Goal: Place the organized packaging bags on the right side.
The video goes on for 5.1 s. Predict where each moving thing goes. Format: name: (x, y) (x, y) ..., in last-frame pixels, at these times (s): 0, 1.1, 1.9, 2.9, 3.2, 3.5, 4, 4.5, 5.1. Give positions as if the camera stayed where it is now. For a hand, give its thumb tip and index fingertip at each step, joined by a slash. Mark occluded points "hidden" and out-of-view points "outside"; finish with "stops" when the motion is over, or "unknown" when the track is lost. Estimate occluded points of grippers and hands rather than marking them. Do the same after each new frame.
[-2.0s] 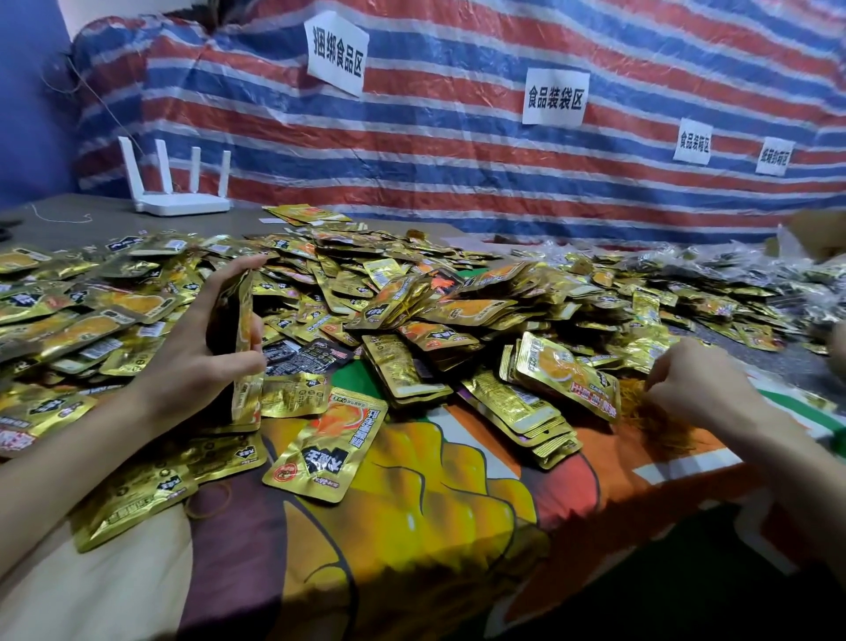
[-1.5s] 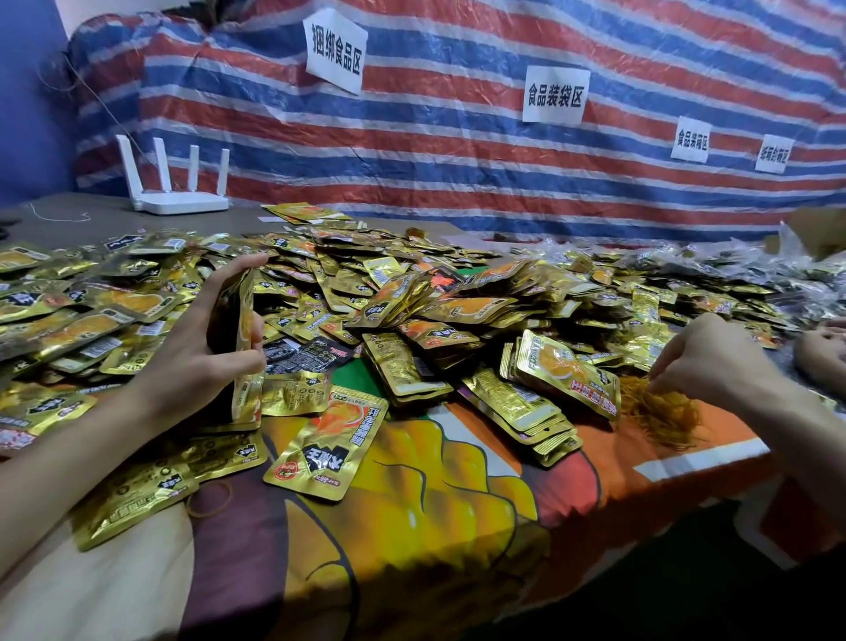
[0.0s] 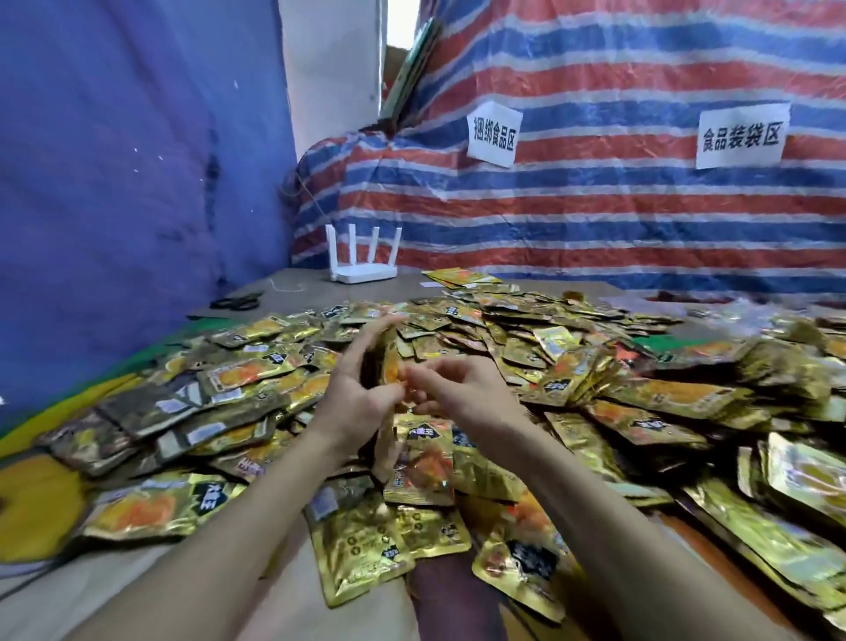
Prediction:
stack of golden snack bags: (385, 383) (371, 356) (367, 354) (389, 354) (404, 367) (406, 382) (401, 395) (499, 356) (644, 379)
thin orange rubber band: (403, 379) (402, 402) (410, 408) hidden hidden hidden hidden hidden hidden
left hand: (403, 388)/(410, 321) (394, 357)/(372, 291) (387, 325)/(363, 285) (404, 328)/(428, 353) (420, 354)/(420, 356) (420, 364)/(427, 376) (417, 357)/(419, 361) (471, 380)/(427, 323) (488, 408)/(488, 374)
right hand: (405, 366)/(405, 388) (388, 412)/(397, 378) (391, 412)/(393, 372) (392, 395)/(412, 356) (399, 396)/(424, 342) (389, 408)/(423, 349) (407, 401)/(416, 378) (480, 361)/(505, 358) (624, 370)/(653, 365)

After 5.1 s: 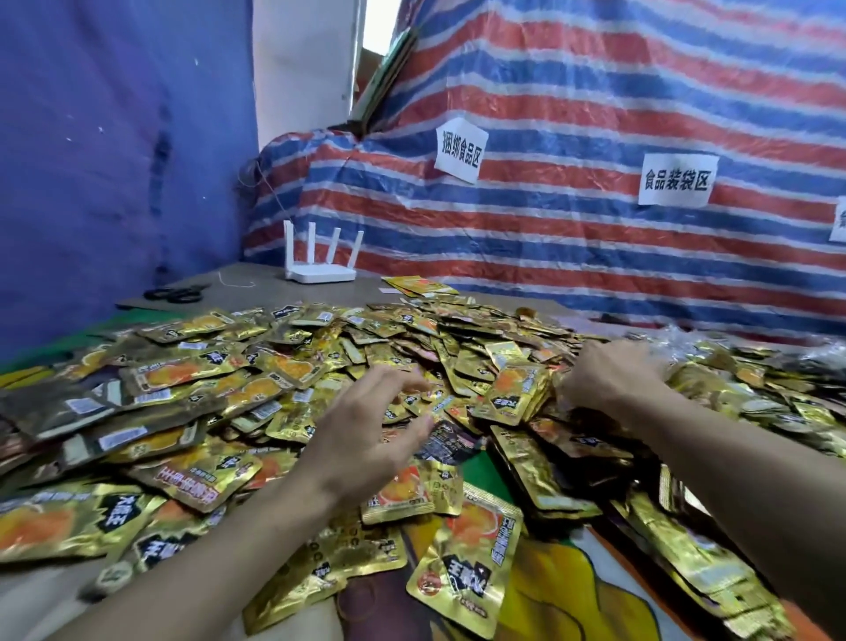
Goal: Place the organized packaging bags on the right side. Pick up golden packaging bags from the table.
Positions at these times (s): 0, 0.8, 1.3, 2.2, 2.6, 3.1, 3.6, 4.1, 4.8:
stack of golden snack bags: (582, 397) (548, 394) stops
stack of golden snack bags: hidden hidden hidden hidden (331, 420) (313, 399) (322, 361) (333, 349) (339, 360)
left hand: (434, 419)/(437, 386) (327, 407)/(244, 351) (338, 423)/(274, 402) (319, 421)/(304, 366) (283, 431)/(292, 391) (295, 378)/(292, 358) (293, 322)/(288, 303) (293, 272)/(290, 262) (294, 325)/(281, 313)
right hand: (564, 387)/(590, 383) (350, 396)/(393, 410) (339, 403)/(389, 396) (331, 439)/(363, 417) (337, 439)/(359, 429) (344, 428)/(360, 416) (365, 357)/(358, 358) (388, 374)/(389, 368) (373, 354)/(355, 349)

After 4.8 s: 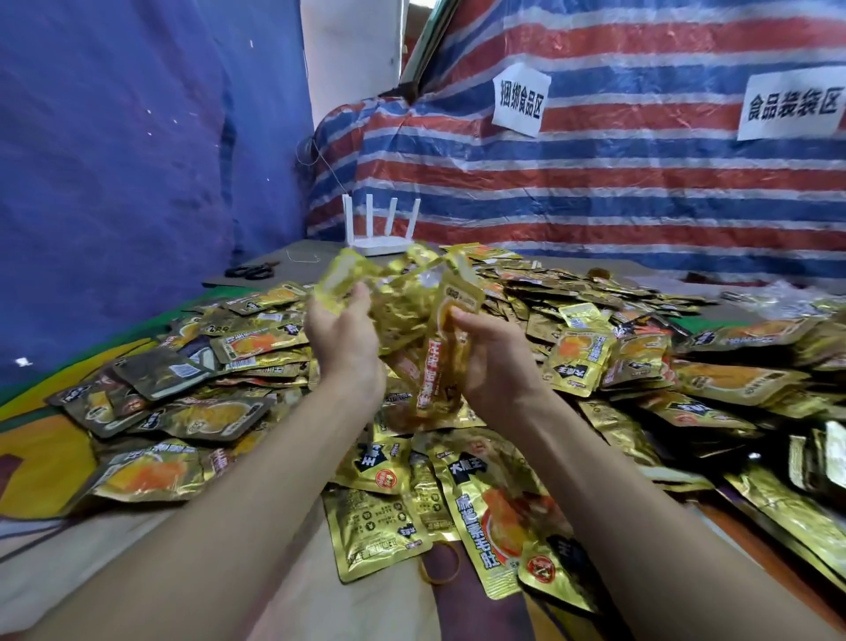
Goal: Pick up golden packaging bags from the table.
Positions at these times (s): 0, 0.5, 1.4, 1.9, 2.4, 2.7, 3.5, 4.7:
stack of golden snack bags: (410, 324) (462, 337) (457, 371) (462, 335) (539, 380) (568, 423) (723, 400) (465, 384)
left hand: (364, 290)/(351, 279) (465, 348)/(421, 278) (479, 396)/(470, 347) (475, 354)/(469, 311) (544, 405)/(578, 309) (545, 456)/(622, 356) (722, 454)/(822, 313) (488, 393)/(503, 366)
right hand: (445, 316)/(427, 312) (469, 322)/(478, 288) (488, 301)/(437, 326) (488, 272)/(446, 310) (585, 301)/(536, 295) (713, 404)/(711, 412) outside (483, 351)/(486, 354)

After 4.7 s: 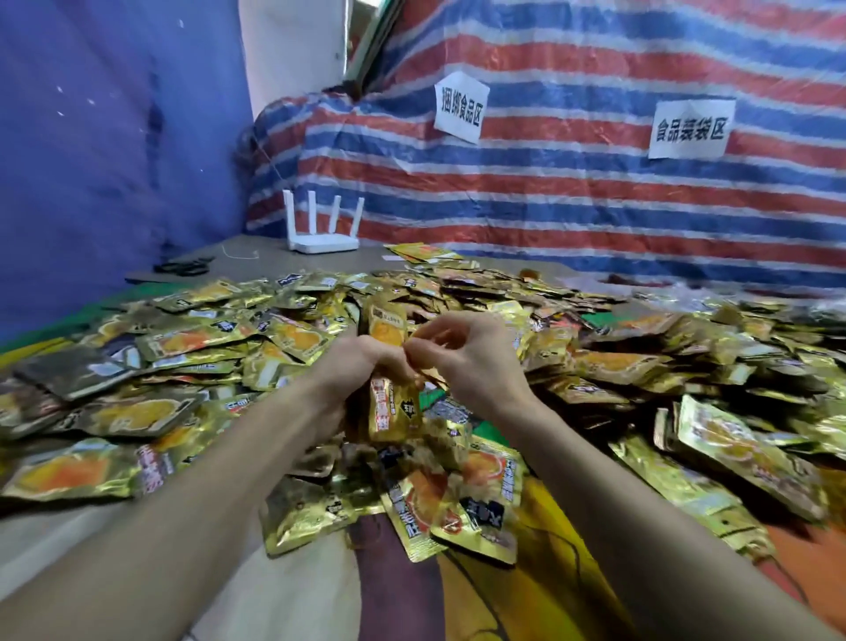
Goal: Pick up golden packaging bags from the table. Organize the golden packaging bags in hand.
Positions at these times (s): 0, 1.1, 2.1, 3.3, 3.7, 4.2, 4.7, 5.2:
stack of golden snack bags: (390, 373) (378, 370) (365, 338) (396, 348) (387, 348) (405, 342) (563, 309) (572, 318)
left hand: (410, 380)/(424, 355) (402, 387)/(414, 368) (369, 307)/(388, 319) (411, 340)/(410, 353) (399, 340)/(393, 338) (390, 307)/(399, 313) (464, 364)/(469, 336) (449, 359)/(451, 336)
right hand: (407, 342)/(410, 345) (422, 334)/(420, 299) (350, 386)/(373, 344) (395, 382)/(418, 321) (405, 348)/(405, 357) (412, 341)/(409, 352) (562, 311)/(578, 296) (508, 315)/(538, 285)

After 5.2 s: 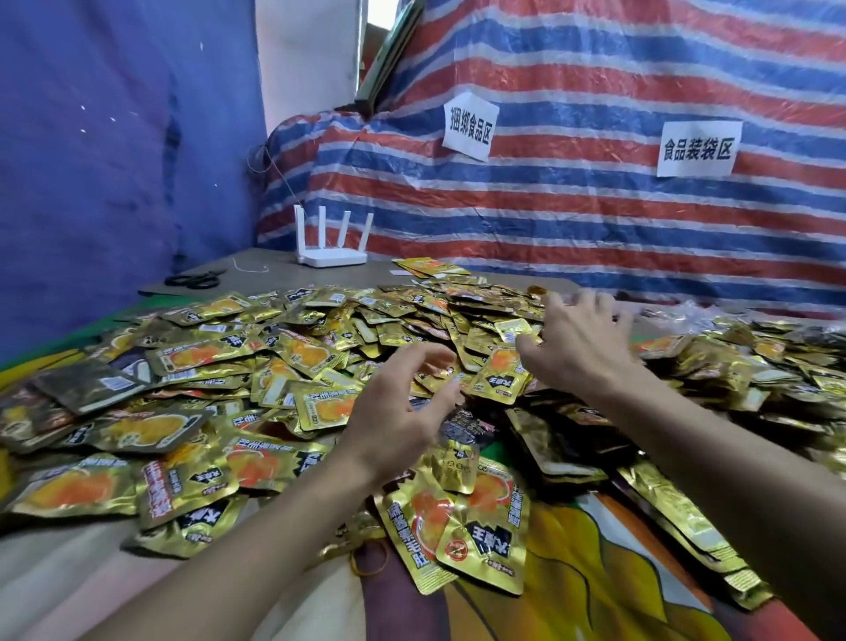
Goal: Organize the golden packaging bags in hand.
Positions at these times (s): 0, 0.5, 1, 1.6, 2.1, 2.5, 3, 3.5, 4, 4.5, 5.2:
stack of golden snack bags: hidden hidden (401, 441) (395, 376) (378, 367) (392, 367) (406, 357) (412, 367) (413, 378) (397, 394) (404, 397)
left hand: (459, 383)/(461, 359) (335, 444)/(340, 365) (358, 419)/(366, 391) (347, 339)/(353, 319) (360, 353)/(345, 335) (392, 390)/(391, 365) (427, 382)/(411, 337) (400, 437)/(427, 345) (418, 428)/(405, 335) (431, 413)/(418, 361) (423, 420)/(423, 365)
right hand: (518, 337)/(549, 306) (376, 493)/(409, 425) (389, 491)/(427, 455) (429, 400)/(428, 392) (429, 358)/(448, 344) (412, 348)/(409, 355) (429, 299)/(397, 334) (382, 340)/(417, 286) (363, 372)/(406, 293) (396, 343)/(382, 314) (417, 336)/(397, 311)

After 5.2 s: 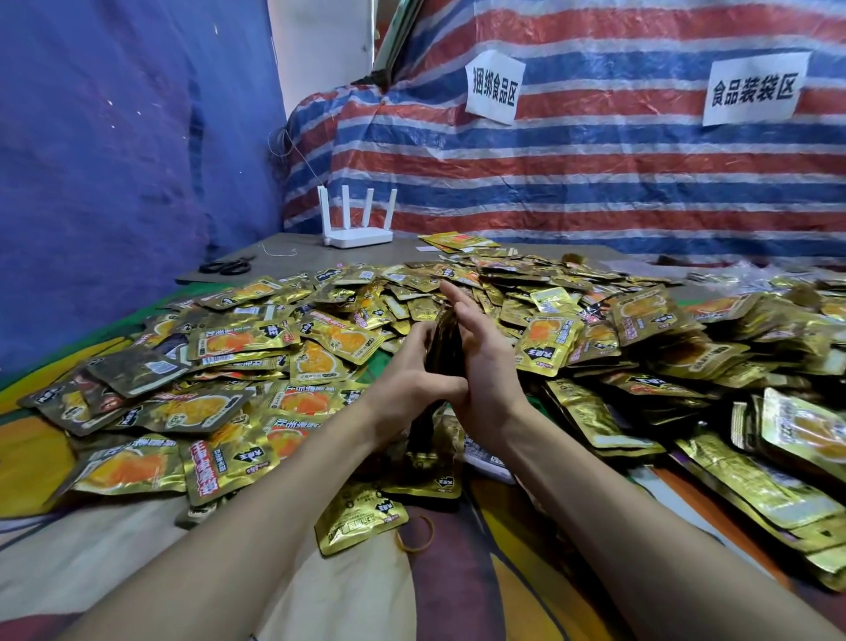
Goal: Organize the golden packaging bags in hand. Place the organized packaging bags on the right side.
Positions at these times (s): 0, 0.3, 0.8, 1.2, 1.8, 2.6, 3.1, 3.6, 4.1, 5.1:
stack of golden snack bags: (442, 370) (439, 353) (444, 345) (447, 356) (446, 356) (430, 361) (381, 358) (396, 367) (357, 320) (404, 339)
thin orange rubber band: hidden hidden hidden hidden outside (508, 319) (415, 339) (474, 299) (409, 350) hidden
left hand: (463, 393)/(460, 337) (465, 395)/(458, 343) (466, 380)/(463, 330) (465, 378)/(463, 346) (466, 393)/(472, 354) (461, 379)/(472, 335) (409, 359)/(399, 349) (425, 378)/(437, 349) (392, 320)/(385, 292) (407, 320)/(436, 336)
right hand: (453, 307)/(430, 283) (449, 315)/(419, 303) (613, 376)/(607, 378) outside outside (521, 299)/(516, 303) (420, 333)/(428, 341) (467, 304)/(450, 273) (394, 372)/(404, 312) (388, 376)/(429, 322)

